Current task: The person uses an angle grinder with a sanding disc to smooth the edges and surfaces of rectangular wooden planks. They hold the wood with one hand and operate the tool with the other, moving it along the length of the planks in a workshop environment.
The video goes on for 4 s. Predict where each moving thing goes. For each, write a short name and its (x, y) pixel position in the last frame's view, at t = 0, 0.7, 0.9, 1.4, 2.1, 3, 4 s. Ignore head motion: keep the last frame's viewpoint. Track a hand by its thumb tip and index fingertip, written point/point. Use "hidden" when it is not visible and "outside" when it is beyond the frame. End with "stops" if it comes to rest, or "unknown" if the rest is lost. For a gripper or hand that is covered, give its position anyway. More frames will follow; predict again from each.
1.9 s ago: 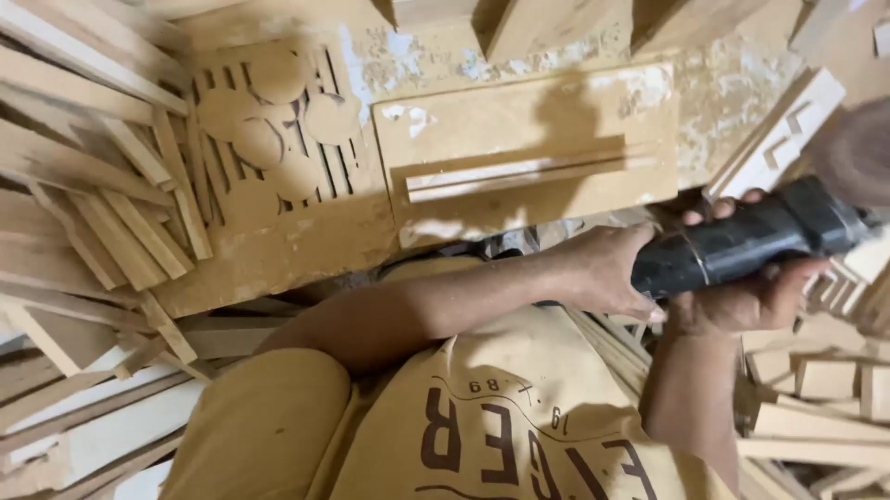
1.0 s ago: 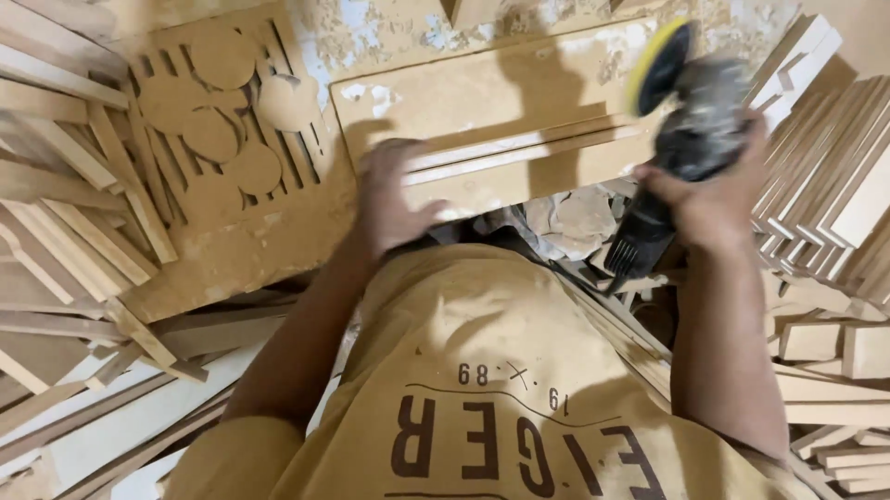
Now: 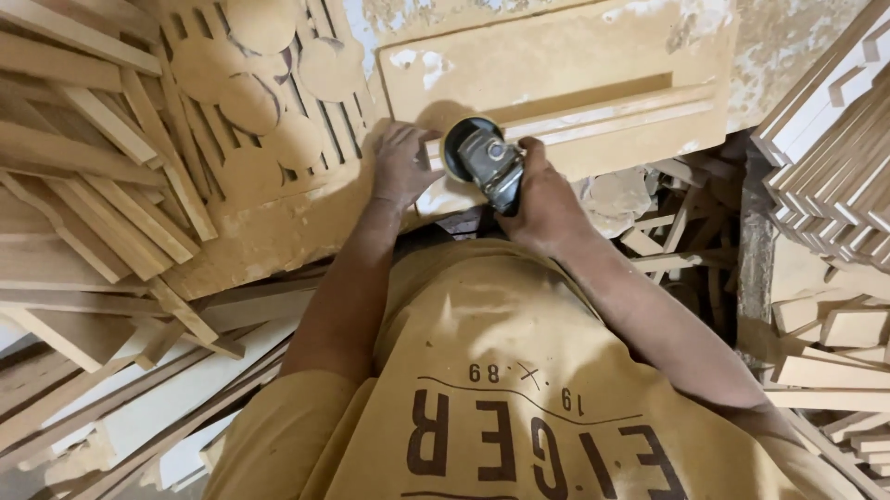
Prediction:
angle grinder with yellow sanding disc: (489, 167) (515, 165) (556, 154) (683, 145) (627, 146) (517, 157) (752, 212)
pair of long wooden planks: (567, 122) (570, 128) (572, 126) (552, 134) (555, 132) (569, 129) (572, 124)
right hand: (494, 221)/(521, 151) (518, 217)/(549, 151) (549, 208)/(591, 146) (649, 175)/(713, 130) (609, 194)/(661, 138) (524, 213)/(551, 140) (724, 224)/(776, 197)

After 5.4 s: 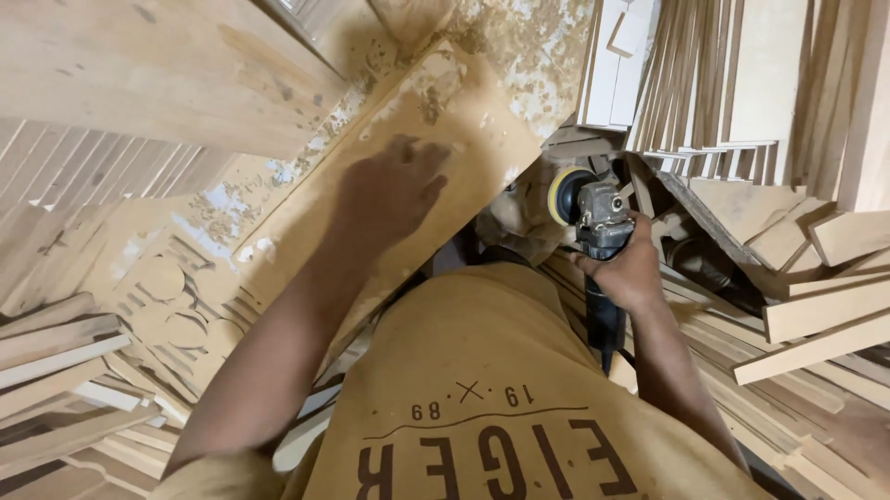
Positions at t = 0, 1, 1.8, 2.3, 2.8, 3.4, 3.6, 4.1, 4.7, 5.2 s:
angle grinder with yellow sanding disc: (602, 239) hidden hidden (507, 279) (444, 330) (449, 340) (467, 313) (649, 283) (582, 295) (509, 293)
pair of long wooden planks: (424, 156) (341, 285) (351, 273) (341, 287) (336, 291) (362, 242) (350, 286) (317, 288) (343, 265) (390, 217)
left hand: (440, 180)/(434, 156) (363, 298)/(288, 270) (358, 283)/(309, 259) (352, 281)/(316, 262) (358, 274)/(313, 251) (366, 283)/(315, 264) (368, 271)/(327, 255) (357, 304)/(247, 287) (319, 269)/(332, 250) (324, 311)/(314, 308)

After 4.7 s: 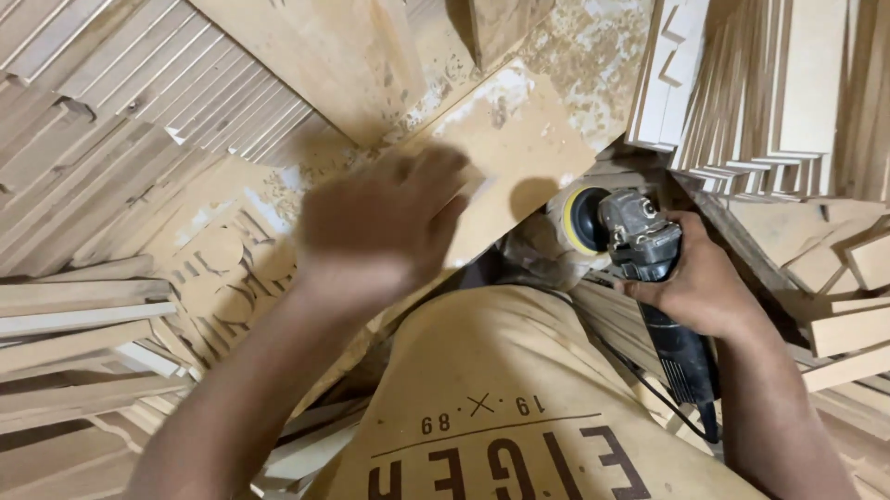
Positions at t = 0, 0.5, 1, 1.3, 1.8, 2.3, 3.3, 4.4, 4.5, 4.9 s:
angle grinder with yellow sanding disc: (649, 264) (575, 265) (420, 251) (392, 270) (371, 291) (418, 253) (545, 163) (367, 286) (367, 289) (427, 246)
pair of long wooden planks: (466, 181) (448, 207) (451, 204) (452, 204) (454, 203) (451, 211) (443, 225) (452, 208) stops
left hand: (449, 178)/(454, 170) (373, 291)/(363, 289) (384, 288)/(361, 269) (390, 284)/(366, 265) (379, 280)/(364, 275) (385, 289)/(362, 276) (384, 296)/(362, 277) (388, 280)/(368, 278) (386, 279)/(367, 280) (386, 289)/(362, 275)
right hand: (621, 288)/(663, 218) (556, 292)/(589, 225) (429, 293)/(434, 234) (412, 310)/(410, 251) (404, 327)/(389, 270) (437, 292)/(442, 233) (532, 200)/(560, 138) (399, 318)/(382, 255) (403, 321)/(383, 259) (444, 285)/(446, 218)

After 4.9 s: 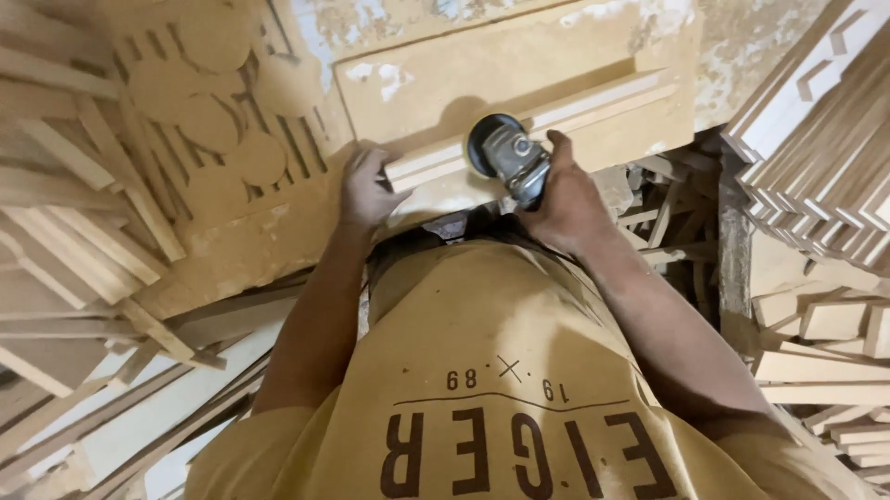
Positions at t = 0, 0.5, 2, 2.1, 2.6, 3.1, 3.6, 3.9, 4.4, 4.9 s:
angle grinder with yellow sanding disc: (515, 162) (672, 128) (772, 207) (785, 202) outside outside (845, 230) outside (881, 212) outside
pair of long wooden planks: (535, 124) (498, 134) (667, 51) (681, 49) (663, 154) (634, 146) (599, 153) (616, 148) (613, 135) (626, 136)
left hand: (418, 185)/(395, 157) (412, 184)/(386, 160) (642, 104)/(610, 59) (649, 108)/(615, 61) (629, 176)/(632, 107) (608, 160)/(615, 94) (607, 160)/(611, 94) (606, 159)/(612, 90) (587, 143)/(599, 80) (586, 152)/(604, 88)
right hand: (517, 215)/(550, 139) (637, 169)/(700, 112) (737, 215)/(806, 191) (743, 213)/(816, 188) outside outside (800, 343)/outside (838, 324)/outside (831, 330)/outside (849, 303)/outside

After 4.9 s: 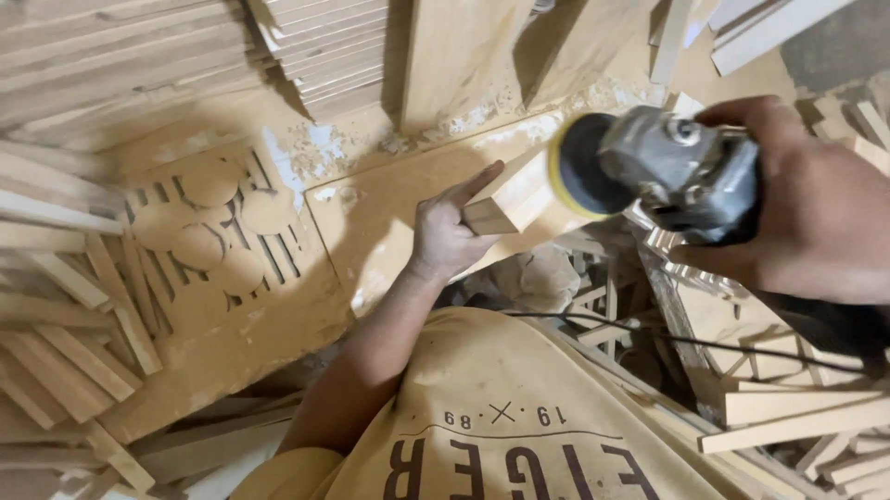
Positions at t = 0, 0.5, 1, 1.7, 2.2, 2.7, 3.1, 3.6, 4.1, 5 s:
angle grinder with yellow sanding disc: (688, 178) (661, 199) (731, 265) (621, 326) (587, 325) (593, 326) (609, 339) (572, 362) (587, 365) (598, 360)
pair of long wooden planks: (515, 194) (499, 201) (512, 173) (265, 257) (247, 272) (254, 257) (281, 191) stops
pair of narrow wooden strips: (683, 106) (683, 106) (683, 106) (683, 106) (683, 106) (683, 106) (683, 106) (699, 142) (697, 140) (679, 128)
small square wooden block: (673, 160) (673, 160) (673, 160) (673, 160) (673, 160) (673, 160) (673, 160) (673, 160) (676, 158) (687, 136)
small square wooden block: (681, 130) (681, 130) (681, 130) (681, 130) (681, 130) (681, 130) (681, 130) (681, 130) (690, 127) (706, 113)
left hand: (498, 216)/(494, 168) (505, 218)/(492, 170) (473, 217)/(465, 179) (275, 256)/(245, 230) (249, 249)/(234, 239) (292, 211)/(286, 216) (568, 198)/(558, 175) (660, 206)/(623, 166) (653, 202)/(633, 156) (626, 189)/(619, 129)
right hand: (682, 271)/(704, 123) (659, 291)/(669, 139) (698, 307)/(736, 225) (611, 314)/(621, 288) (596, 319)/(580, 305) (602, 311)/(589, 301) (597, 319)/(607, 317) (564, 352)/(575, 355) (586, 355)/(589, 357) (595, 347)/(598, 348)

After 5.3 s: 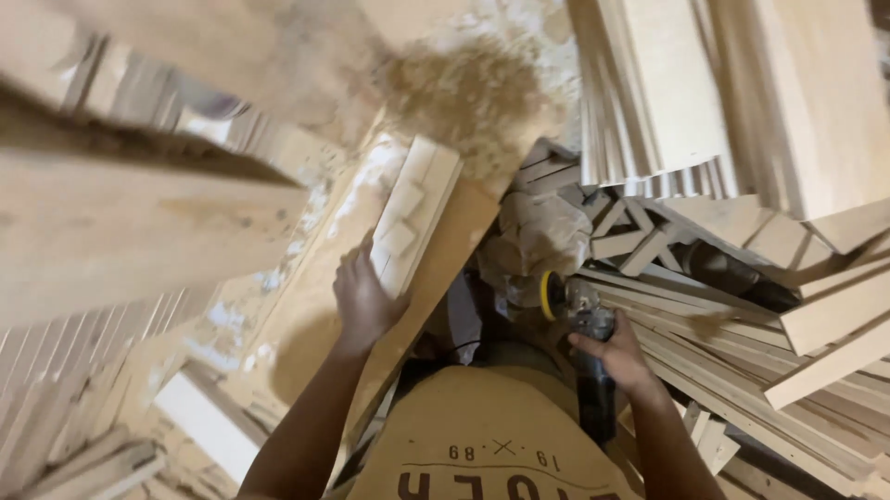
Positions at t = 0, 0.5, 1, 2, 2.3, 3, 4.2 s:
angle grinder with yellow sanding disc: (590, 340) (530, 370) (532, 396) (561, 371) (547, 405) (528, 462) (500, 376)
pair of narrow wooden strips: (410, 222) (356, 318) (345, 325) (345, 332) (292, 328) (284, 329) (284, 329)
wide pale wooden plank: hidden hidden hidden hidden (359, 323) (358, 316) (429, 259)
small square wooden block: (398, 239) (331, 352) (327, 342) (259, 297) stops
small square wooden block: (407, 200) (317, 337) (303, 361) (231, 355) (231, 355) (231, 355) hidden
left hand: (407, 293)/(369, 236) (357, 375)/(317, 340) (364, 331)/(342, 314) (373, 335)/(345, 302) (326, 330)/(299, 306) (374, 345)/(344, 311) (430, 257)/(417, 234)
right hand: (559, 337)/(587, 323) (495, 381)/(534, 354) (499, 408)/(536, 378) (531, 377)/(567, 344) (515, 409)/(556, 378) (504, 470)/(548, 436) (510, 370)/(519, 347)

